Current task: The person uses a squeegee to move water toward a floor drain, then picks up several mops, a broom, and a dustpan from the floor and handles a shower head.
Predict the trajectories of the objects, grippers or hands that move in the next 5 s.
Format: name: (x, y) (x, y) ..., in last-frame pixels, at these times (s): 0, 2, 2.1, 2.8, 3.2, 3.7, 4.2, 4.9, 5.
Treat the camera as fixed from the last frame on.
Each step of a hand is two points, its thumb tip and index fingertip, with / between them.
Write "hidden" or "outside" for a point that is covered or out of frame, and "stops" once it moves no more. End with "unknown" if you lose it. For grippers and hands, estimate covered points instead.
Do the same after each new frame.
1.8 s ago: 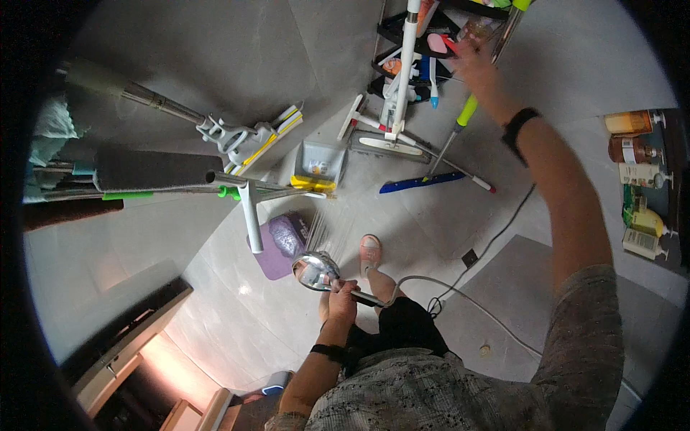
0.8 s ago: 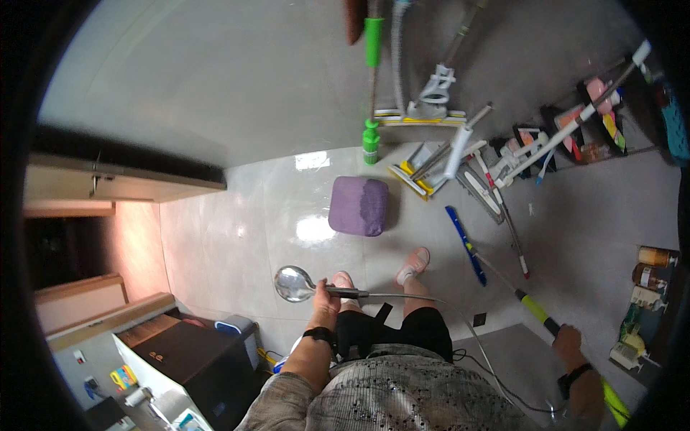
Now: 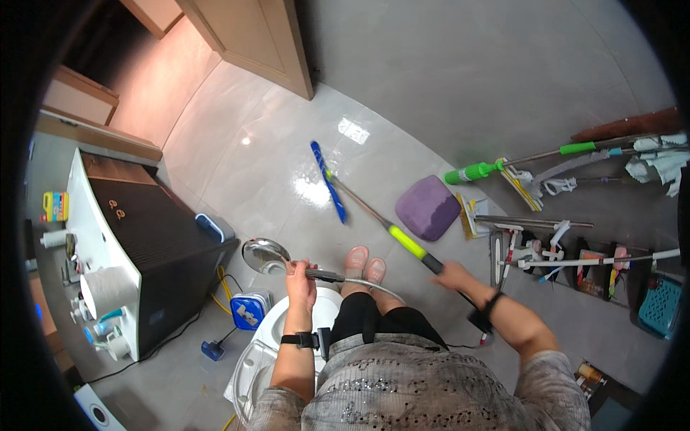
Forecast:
floor squeegee with blue blade and lime-green handle: (403, 239) (223, 106) (247, 121) (296, 166) (241, 123) (229, 115) (190, 93) (221, 116) (215, 112)
chrome handheld shower head: (268, 256) (233, 210) (231, 216) (237, 209) (232, 209) (235, 201) (249, 218) (255, 215) (249, 214)
left hand: (306, 261)/(300, 263) (259, 211)/(260, 216) (256, 212)/(257, 217) (264, 210)/(263, 216) (256, 210)/(256, 218) (256, 203)/(255, 210) (267, 217)/(268, 222) (271, 214)/(275, 218) (265, 211)/(270, 216)
right hand: (430, 281)/(443, 278) (257, 134)/(260, 129) (293, 159)/(296, 153) (365, 220)/(366, 210) (282, 156)/(287, 154) (287, 155)/(293, 147) (212, 100)/(216, 97) (279, 138)/(287, 135) (267, 133)/(274, 130)

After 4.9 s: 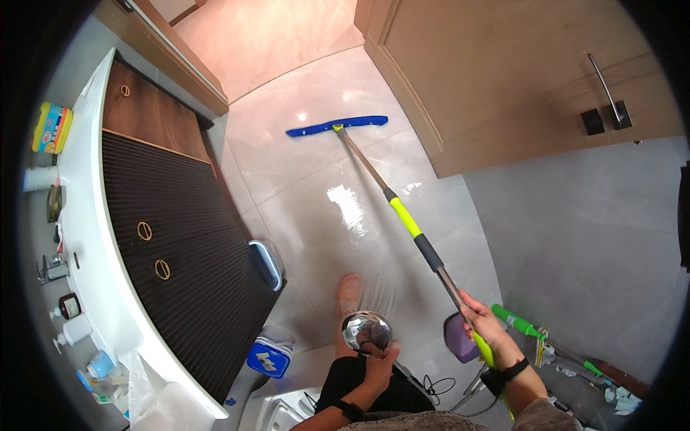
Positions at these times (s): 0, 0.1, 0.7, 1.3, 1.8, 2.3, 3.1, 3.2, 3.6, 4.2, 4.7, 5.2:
floor squeegee with blue blade and lime-green handle: (404, 217) (393, 196) (343, 155) (373, 247) (470, 373) (460, 353) (428, 255) (441, 288) (436, 384) (477, 339) (456, 384) (479, 355)
chrome handheld shower head: (368, 334) (364, 334) (368, 339) (350, 361) (379, 383) (387, 385) (386, 333) (393, 330) (406, 326) (457, 341) (477, 342) (495, 322)
left hand: (396, 351)/(395, 354) (393, 349)/(394, 353) (399, 354)/(396, 361) (388, 367)/(387, 371) (415, 383)/(412, 386) (421, 387)/(417, 392) (416, 353)/(410, 365) (417, 352)/(412, 362) (426, 352)/(421, 354) (459, 367)/(454, 367) (470, 368)/(465, 369) (482, 355)/(478, 354)
right hand: (462, 306)/(460, 292) (447, 282)/(445, 269) (383, 229)/(384, 210) (439, 308)/(435, 291) (492, 427)/(496, 416) (477, 424)/(484, 408) (460, 337)/(465, 321) (462, 369)/(467, 354) outside (462, 407)/(468, 396) outside (433, 409)/(438, 403)

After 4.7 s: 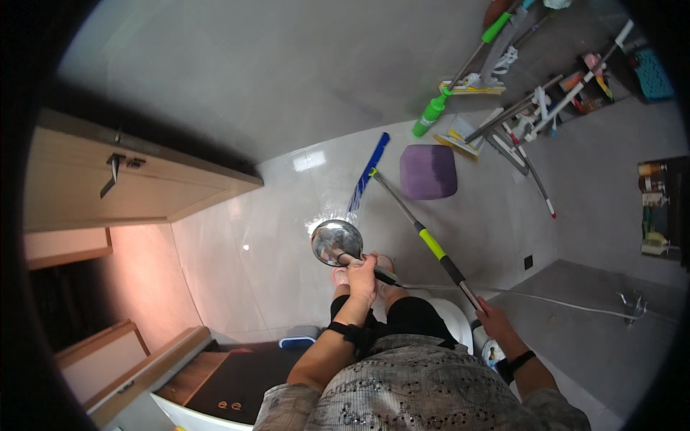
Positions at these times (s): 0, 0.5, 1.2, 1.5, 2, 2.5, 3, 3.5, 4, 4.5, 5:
floor squeegee with blue blade and lime-green handle: (431, 244) (396, 215) (362, 256) (371, 228) (395, 268) (450, 333) (454, 283) (467, 278) (413, 350) (285, 373) (345, 340)
chrome handheld shower head: (339, 245) (325, 220) (323, 248) (303, 255) (321, 283) (329, 282) (364, 258) (371, 243) (371, 257) (369, 260) (323, 293)
left hand: (374, 254)/(372, 258) (357, 240)/(354, 245) (345, 279)/(340, 278) (331, 277)/(333, 280) (340, 312)/(343, 311) (345, 314)/(345, 314) (360, 280)/(367, 276) (381, 234)/(385, 227) (386, 240)/(388, 239) (392, 254)/(396, 251) (336, 288)/(342, 283)
right hand: (479, 312)/(480, 298) (417, 298)/(424, 283) (367, 339)/(376, 330) (380, 275)/(387, 266) (422, 320)/(429, 305) (461, 393)/(471, 382) (410, 334)/(408, 340) (375, 334)/(364, 342) (244, 388)/(228, 388) (132, 358)/(125, 353) (178, 338)/(170, 333)

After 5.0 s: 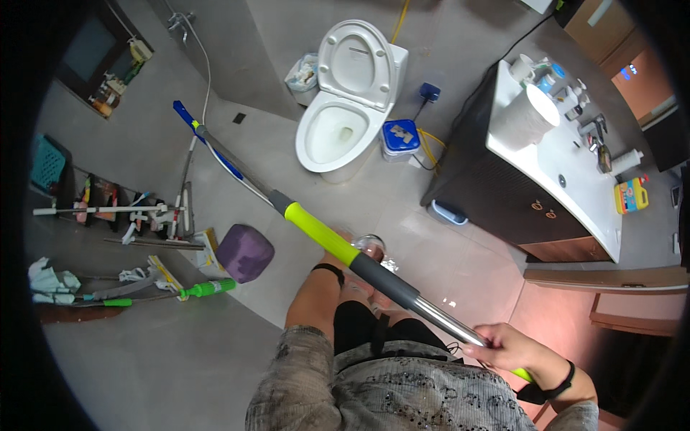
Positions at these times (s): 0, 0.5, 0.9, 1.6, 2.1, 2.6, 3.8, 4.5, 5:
floor squeegee with blue blade and lime-green handle: (321, 233) (302, 185) (402, 123) (464, 214) (433, 267) (408, 279) (359, 266) (357, 341) (392, 351)
chrome handheld shower head: (369, 248) (356, 283) (366, 271) (331, 168) (326, 166) (334, 172) (311, 225) (321, 276) (300, 269)
left hand: (354, 244)/(348, 243) (337, 274)/(338, 269) (343, 263)/(343, 261) (319, 188)/(312, 178) (310, 181)/(304, 172) (316, 178)/(311, 170) (292, 230)/(290, 222) (298, 275)/(297, 268) (285, 257)/(282, 254)
right hand: (467, 351)/(475, 357) (451, 323)/(460, 330) (521, 345)/(523, 348) (523, 359)/(527, 371) outside (405, 379)/(412, 382) (348, 348)/(364, 334) (319, 415)/(333, 406) (336, 397)/(360, 391)

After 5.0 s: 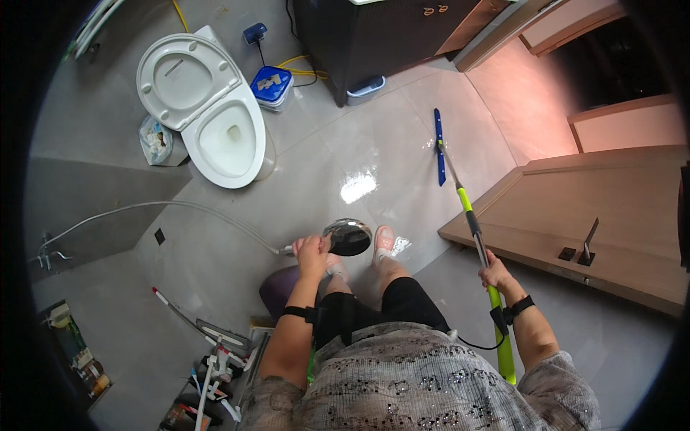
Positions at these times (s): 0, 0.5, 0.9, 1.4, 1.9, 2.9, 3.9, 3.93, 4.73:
floor squeegee with blue blade and lime-green handle: (466, 203) (377, 252) (288, 249) (261, 218) (230, 204) (238, 223) (206, 250) (204, 251) (255, 256)
chrome handheld shower head: (346, 238) (300, 268) (289, 281) (239, 276) (243, 270) (246, 282) (230, 340) (231, 342) (259, 347)
left hand: (326, 246)/(321, 248) (294, 287)/(284, 282) (284, 300)/(274, 297) (253, 290)/(245, 294) (252, 284)/(244, 287) (258, 295)/(253, 300) (233, 323)/(239, 322) (233, 325)/(239, 323) (254, 331)/(258, 326)
right hand: (481, 276)/(485, 253) (446, 330)/(440, 296) (372, 293)/(358, 271) (329, 263)/(319, 236) (298, 232)/(286, 210) (310, 254)/(295, 228) (258, 254)/(264, 248) (257, 255)/(261, 246) (317, 236)/(319, 227)

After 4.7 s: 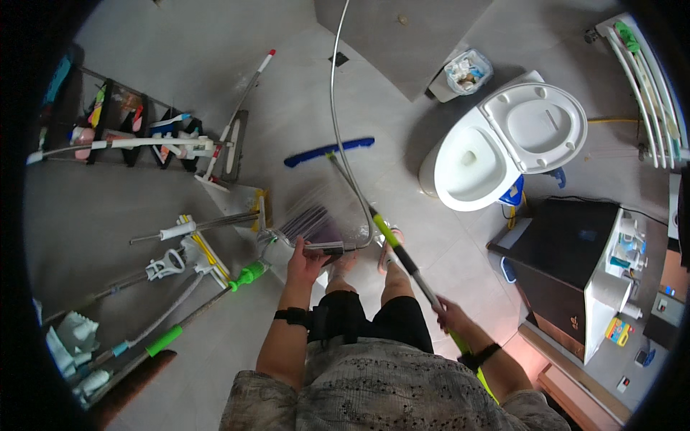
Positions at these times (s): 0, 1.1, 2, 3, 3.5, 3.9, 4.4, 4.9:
floor squeegee with blue blade and lime-green handle: (386, 232) (462, 273) (404, 264) (396, 121) (396, 178) (419, 256) (413, 255) (392, 170)
chrome handheld shower head: (278, 248) (313, 251) (291, 275) (317, 302) (355, 315) (382, 325) (383, 333) (385, 321)
purple plastic stool: (309, 232) (309, 232) (309, 232) (309, 232) (312, 266) (330, 327) (340, 339) (334, 337)
left hand: (297, 238)/(306, 245) (330, 240)/(341, 245) (311, 258)/(322, 262) (327, 272)/(331, 273) (361, 285)/(362, 285) (388, 299)/(392, 299) (390, 303)/(386, 309) (384, 289)/(382, 296)
right hand: (434, 309)/(432, 299) (535, 349)/(541, 350) (501, 345)/(512, 349) (470, 84)/(467, 74) (462, 116)/(466, 98) (467, 199)/(480, 181) (441, 195)/(453, 182) (447, 103)/(452, 89)

